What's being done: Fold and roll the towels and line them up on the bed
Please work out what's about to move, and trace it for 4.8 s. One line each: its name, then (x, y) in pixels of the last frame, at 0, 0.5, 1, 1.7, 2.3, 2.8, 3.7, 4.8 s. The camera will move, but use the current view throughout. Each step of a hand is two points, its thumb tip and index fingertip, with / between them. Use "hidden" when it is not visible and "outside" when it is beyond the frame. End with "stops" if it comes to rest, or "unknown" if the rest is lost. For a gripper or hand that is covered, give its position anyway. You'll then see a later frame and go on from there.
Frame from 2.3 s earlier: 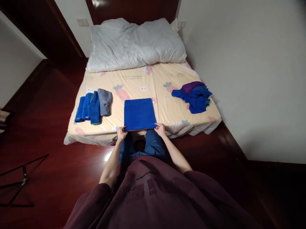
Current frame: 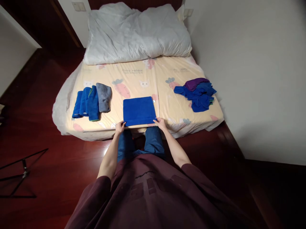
left hand: (125, 122)/(126, 122) (124, 121)/(124, 122) (124, 120)/(124, 121) (124, 120)/(123, 121) (124, 120)/(123, 122) (125, 119)/(122, 121) (134, 127)/(136, 121) (127, 126)/(133, 122)

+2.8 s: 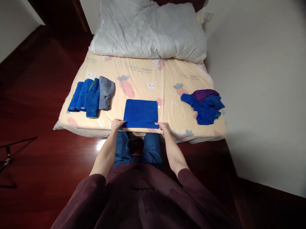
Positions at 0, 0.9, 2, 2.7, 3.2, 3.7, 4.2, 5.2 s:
blue towel: (141, 114) (141, 116) (140, 116) (139, 120) (138, 119) (140, 119) (141, 119) (142, 118)
left hand: (125, 121)/(122, 123) (134, 132)/(137, 125) (127, 130)/(133, 126) (121, 130)/(126, 126) (123, 127)/(124, 128) (122, 124)/(123, 126) (123, 124)/(123, 125) (124, 124)/(122, 122)
right hand: (155, 122)/(157, 126) (148, 132)/(146, 125) (155, 131)/(150, 126) (157, 133)/(153, 129) (156, 129)/(156, 131) (156, 127)/(156, 130) (157, 126)/(156, 129) (157, 127)/(159, 126)

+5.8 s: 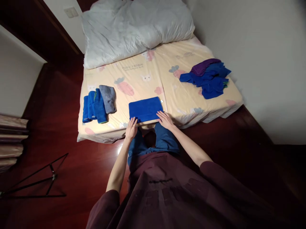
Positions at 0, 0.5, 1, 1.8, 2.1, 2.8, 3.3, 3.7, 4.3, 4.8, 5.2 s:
left hand: (136, 127)/(137, 119) (134, 121)/(138, 115) (131, 128)/(136, 121) (130, 121)/(131, 122) (130, 120)/(131, 121) (130, 120)/(130, 120) (129, 120)/(129, 121) (129, 120)/(129, 121) (130, 119)/(129, 121) (129, 121)/(129, 122) (132, 126)/(132, 119)
right hand: (160, 119)/(156, 114) (158, 116)/(155, 112) (164, 120)/(159, 116) (161, 114)/(165, 116) (161, 113)/(165, 116) (160, 113)/(165, 116) (159, 112)/(164, 116) (159, 112)/(164, 115) (159, 112)/(162, 115) (166, 115)/(166, 113) (163, 116)/(160, 112)

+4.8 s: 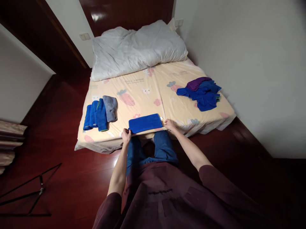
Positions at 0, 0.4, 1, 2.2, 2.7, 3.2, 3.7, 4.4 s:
left hand: (129, 130)/(129, 130) (132, 134)/(133, 128) (132, 132)/(134, 126) (129, 136)/(134, 129) (130, 132)/(131, 129) (129, 130)/(129, 127) (129, 128)/(129, 127) unknown
right hand: (164, 125)/(164, 123) (162, 126)/(159, 122) (159, 125)/(154, 121) (163, 129)/(156, 125) (159, 125)/(159, 125) (159, 123)/(160, 124) unknown

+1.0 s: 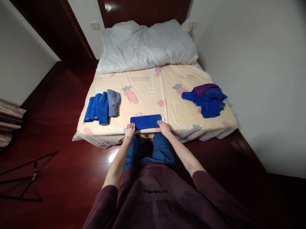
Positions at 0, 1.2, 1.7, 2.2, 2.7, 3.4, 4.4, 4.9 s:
right hand: (160, 126)/(156, 121) (163, 131)/(157, 125) (161, 125)/(160, 125) (161, 124)/(161, 125) unknown

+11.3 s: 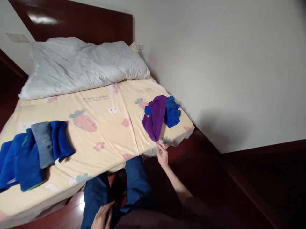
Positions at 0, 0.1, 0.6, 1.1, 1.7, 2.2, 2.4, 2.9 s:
purple towel: (155, 117) (154, 127) (137, 166) (130, 186) (120, 202) outside outside outside
right hand: (157, 146)/(154, 141) (156, 159)/(153, 154) (124, 217)/(117, 215) (131, 205)/(126, 194) (135, 197)/(130, 200) (141, 175)/(136, 173) (146, 172)/(142, 169) (162, 158)/(160, 156)

